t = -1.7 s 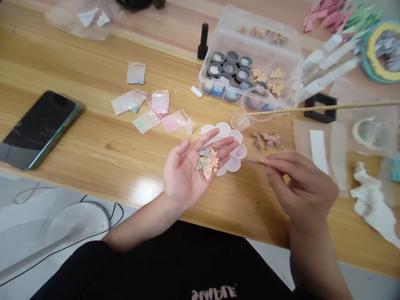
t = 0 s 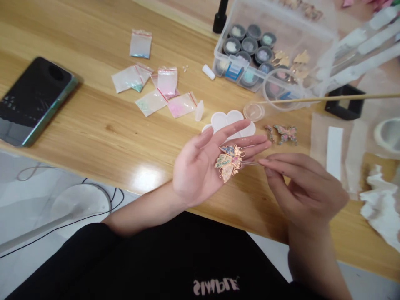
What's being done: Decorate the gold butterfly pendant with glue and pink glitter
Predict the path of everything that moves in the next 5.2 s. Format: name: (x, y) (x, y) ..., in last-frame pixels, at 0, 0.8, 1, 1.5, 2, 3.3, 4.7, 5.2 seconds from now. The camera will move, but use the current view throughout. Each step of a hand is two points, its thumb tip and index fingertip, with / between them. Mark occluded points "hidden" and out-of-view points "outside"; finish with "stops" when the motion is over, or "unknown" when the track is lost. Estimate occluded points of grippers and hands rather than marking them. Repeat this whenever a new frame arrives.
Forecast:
gold butterfly pendant: (229, 162) (229, 161) (229, 161) (228, 161) (228, 161) (216, 151) stops
metal tweezers: (254, 163) (253, 164) (252, 164) (254, 164) (252, 165) (272, 150) (270, 149) (269, 148)
left hand: (211, 120)/(250, 119) (211, 120)/(249, 119) (211, 120)/(250, 118) (212, 120)/(249, 119) (210, 120)/(249, 119) (195, 116)/(226, 113) stops
right hand: (265, 168)/(260, 160) (266, 170)/(260, 161) (265, 170)/(258, 162) (266, 170)/(260, 162) (265, 171)/(257, 163) (282, 154)/(269, 150) stops

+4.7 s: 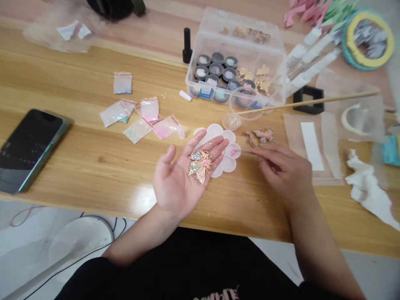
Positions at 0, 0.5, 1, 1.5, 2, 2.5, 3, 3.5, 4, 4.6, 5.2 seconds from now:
gold butterfly pendant: (201, 165) (201, 165) (201, 166) (201, 166) (202, 165) (202, 166) (208, 170) stops
metal tweezers: (251, 152) (250, 153) (250, 152) (250, 152) (251, 152) (254, 159) (237, 171) stops
left hand: (176, 138)/(205, 129) (177, 138)/(205, 128) (176, 138)/(203, 129) (177, 138)/(203, 129) (176, 138)/(207, 130) (179, 138)/(208, 132) (188, 140)/(218, 135) (188, 139)/(220, 131) stops
right hand: (263, 156)/(249, 154) (262, 156)/(249, 153) (262, 156)/(248, 153) (261, 156)/(249, 153) (262, 156)/(251, 153) (263, 162)/(254, 161) (251, 174)/(238, 170) (250, 174)/(235, 170) stops

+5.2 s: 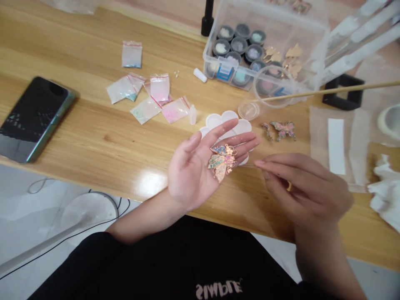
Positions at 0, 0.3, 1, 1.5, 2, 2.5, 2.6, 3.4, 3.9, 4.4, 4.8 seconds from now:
gold butterfly pendant: (221, 161) (222, 161) (222, 161) (223, 161) (214, 155) (210, 153) (210, 153) (211, 153) (220, 159) stops
metal tweezers: (249, 166) (249, 166) (250, 166) (250, 166) (276, 144) (269, 147) (268, 147) (268, 146) (257, 162) (252, 164) (252, 164)
left hand: (202, 123)/(237, 117) (201, 124)/(238, 119) (201, 125)/(240, 123) (202, 126)/(241, 122) (192, 122)/(225, 115) (189, 121)/(218, 114) (189, 121)/(217, 114) (188, 121)/(218, 113) (199, 123)/(235, 119) (202, 125)/(240, 123) (201, 123)/(239, 123)
right hand: (266, 170)/(250, 166) (266, 170)/(252, 167) (265, 170)/(255, 168) (266, 171)/(254, 168) (289, 151)/(279, 146) (279, 151)/(264, 147) (278, 151)/(264, 147) (280, 152)/(266, 147) (271, 167)/(262, 162) (266, 169)/(257, 165) (267, 168)/(256, 166)

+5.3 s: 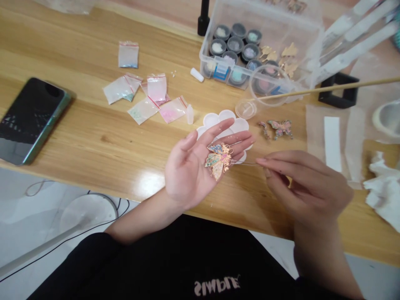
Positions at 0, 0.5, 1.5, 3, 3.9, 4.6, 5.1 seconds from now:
metal tweezers: (250, 163) (250, 163) (249, 164) (262, 144) (254, 159) (250, 161) (249, 162)
left hand: (197, 123)/(235, 122) (198, 123)/(233, 118) (198, 124)/(237, 121) (191, 123)/(222, 117) (196, 125)/(230, 121) (198, 124)/(235, 121) (199, 122)/(236, 119)
right hand: (264, 169)/(256, 163) (265, 169)/(256, 162) (264, 169)/(254, 164) (274, 149)/(260, 144) (271, 163)/(260, 160) (265, 166)/(255, 159) (265, 168)/(254, 159)

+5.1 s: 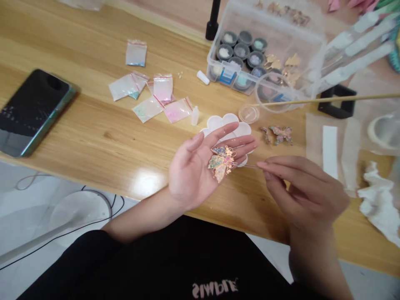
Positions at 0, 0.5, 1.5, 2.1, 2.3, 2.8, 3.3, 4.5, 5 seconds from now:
metal tweezers: (251, 166) (249, 167) (249, 168) (250, 168) (250, 168) (250, 168) (270, 149) (275, 157) (252, 167)
left hand: (205, 124)/(240, 123) (204, 124)/(239, 121) (203, 125)/(238, 121) (204, 126)/(236, 120) (204, 126)/(236, 120) (203, 125)/(240, 125) (198, 123)/(232, 122) (200, 124)/(232, 120) (205, 125)/(240, 122)
right hand: (266, 172)/(257, 163) (264, 173)/(254, 165) (263, 174)/(254, 165) (264, 173)/(255, 165) (264, 173)/(254, 166) (265, 172)/(257, 167) (283, 155)/(273, 150) (286, 163)/(281, 157) (268, 173)/(258, 165)

